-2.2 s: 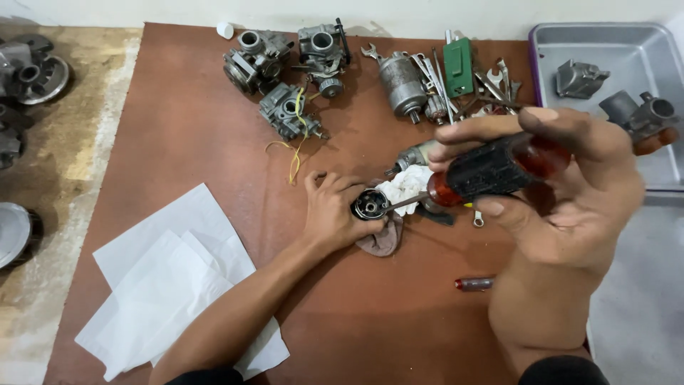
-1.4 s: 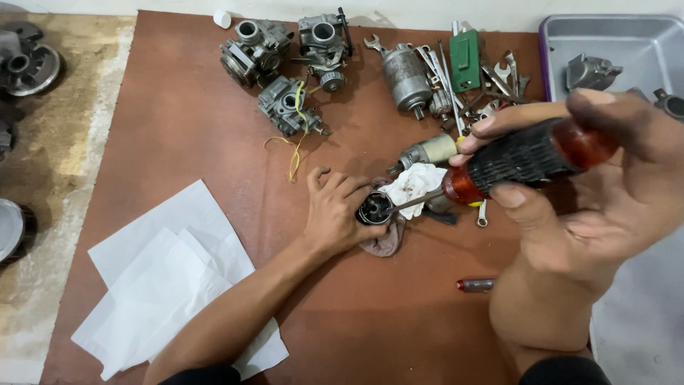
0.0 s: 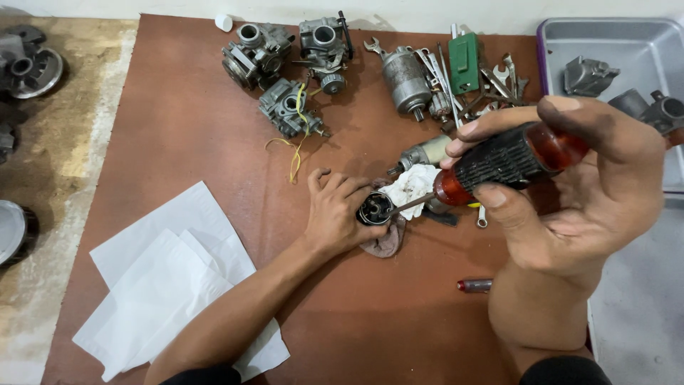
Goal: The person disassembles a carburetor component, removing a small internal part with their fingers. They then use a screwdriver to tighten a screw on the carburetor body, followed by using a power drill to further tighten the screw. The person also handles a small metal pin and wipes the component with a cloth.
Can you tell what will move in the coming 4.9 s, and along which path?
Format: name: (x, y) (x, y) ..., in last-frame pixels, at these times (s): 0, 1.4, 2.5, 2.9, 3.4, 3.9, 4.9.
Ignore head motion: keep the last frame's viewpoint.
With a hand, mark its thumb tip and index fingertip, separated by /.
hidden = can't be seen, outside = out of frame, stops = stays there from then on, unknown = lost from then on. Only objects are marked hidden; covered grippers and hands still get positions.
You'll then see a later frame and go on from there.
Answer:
large screwdriver with red and black handle: (455, 186) (448, 221) (482, 227) (515, 263) (513, 268) (515, 276) (518, 273)
left hand: (385, 229)/(374, 188) (384, 228)/(373, 187) (385, 227)/(376, 183) (379, 213)/(370, 176) stops
right hand: (475, 186)/(566, 115) (490, 256)/(551, 186) (529, 267)/(540, 214) (567, 295)/(560, 284) (561, 322)/(578, 274) (572, 322)/(553, 282) (555, 314)/(569, 288)

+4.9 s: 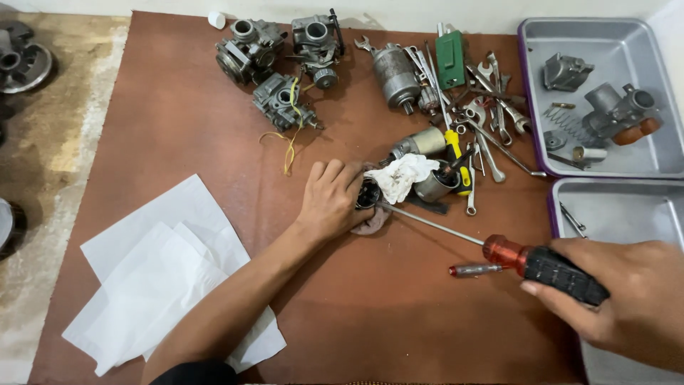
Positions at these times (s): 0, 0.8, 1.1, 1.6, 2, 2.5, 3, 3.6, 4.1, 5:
large screwdriver with red and black handle: (503, 251) (496, 249) (499, 256) (495, 250) (495, 255) (510, 267) (494, 255) (488, 256) (488, 255) (484, 259)
right hand: (538, 287)/(550, 262) (544, 283)/(509, 241) (522, 291)/(527, 257) (551, 273)/(515, 242) (515, 287)/(521, 239) (539, 306)/(547, 258) (521, 284)/(523, 241) (516, 287)/(518, 243) (515, 278)/(519, 241) (516, 292)/(503, 267)

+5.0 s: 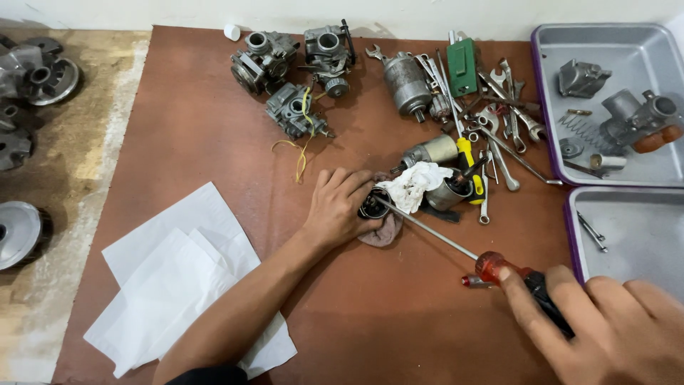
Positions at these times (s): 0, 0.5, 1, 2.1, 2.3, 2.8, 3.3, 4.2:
large screwdriver with red and black handle: (494, 267) (486, 252) (484, 236) (388, 110) (375, 103) (375, 105) (368, 106) (376, 112)
left hand: (378, 222)/(377, 179) (378, 221)/(376, 180) (378, 218)/(375, 179) (376, 215)/(365, 185) stops
right hand: (528, 302)/(514, 276) (534, 289)/(487, 258) (523, 287)/(522, 229) (360, 96)/(413, 3) (371, 83)/outside (371, 90)/outside (333, 116)/(385, 10) (350, 106)/(401, 11)

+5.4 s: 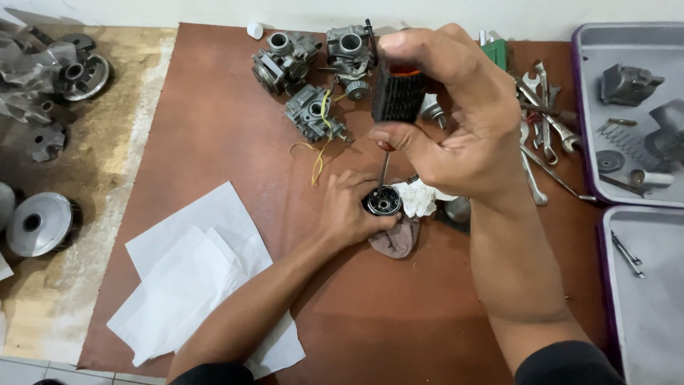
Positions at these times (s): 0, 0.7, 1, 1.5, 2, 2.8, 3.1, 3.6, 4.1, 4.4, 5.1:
large screwdriver with red and black handle: (389, 134) (394, 133) (391, 131) (393, 136) (414, 122) (385, 124) (374, 121) (454, 175) (452, 184) (454, 185) (444, 203)
left hand: (392, 222)/(379, 184) (392, 219)/(381, 187) (392, 217)/(381, 184) (393, 218)/(381, 184) (393, 215)/(382, 185) (392, 219)/(380, 185) (394, 217)/(385, 180) (398, 219)/(391, 179) stops
right hand: (357, 133)/(389, 47) (372, 128)/(400, 50) (370, 123)/(387, 49) (380, 136)/(390, 63) (418, 103)/outside (351, 35)/(369, 46) (329, 28)/(347, 37) (512, 107)/(538, 100) (508, 129)/(533, 122) (500, 129)/(531, 127) (515, 220)/(477, 236)

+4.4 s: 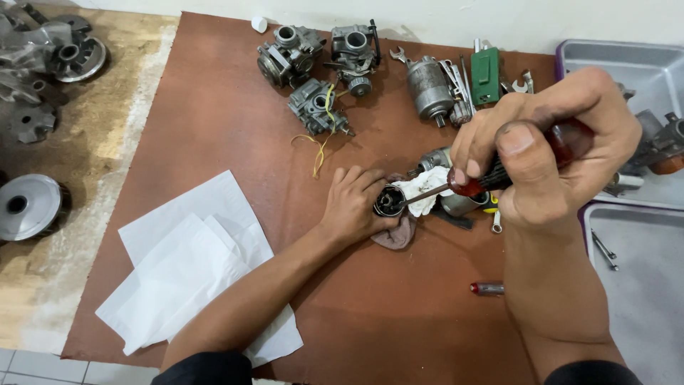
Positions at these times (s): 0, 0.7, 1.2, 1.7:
large screwdriver with red and black handle: (468, 180) (464, 194) stops
right hand: (516, 128)/(544, 128) (531, 211)/(496, 226) (492, 159)/(487, 178) (514, 189)/(503, 177)

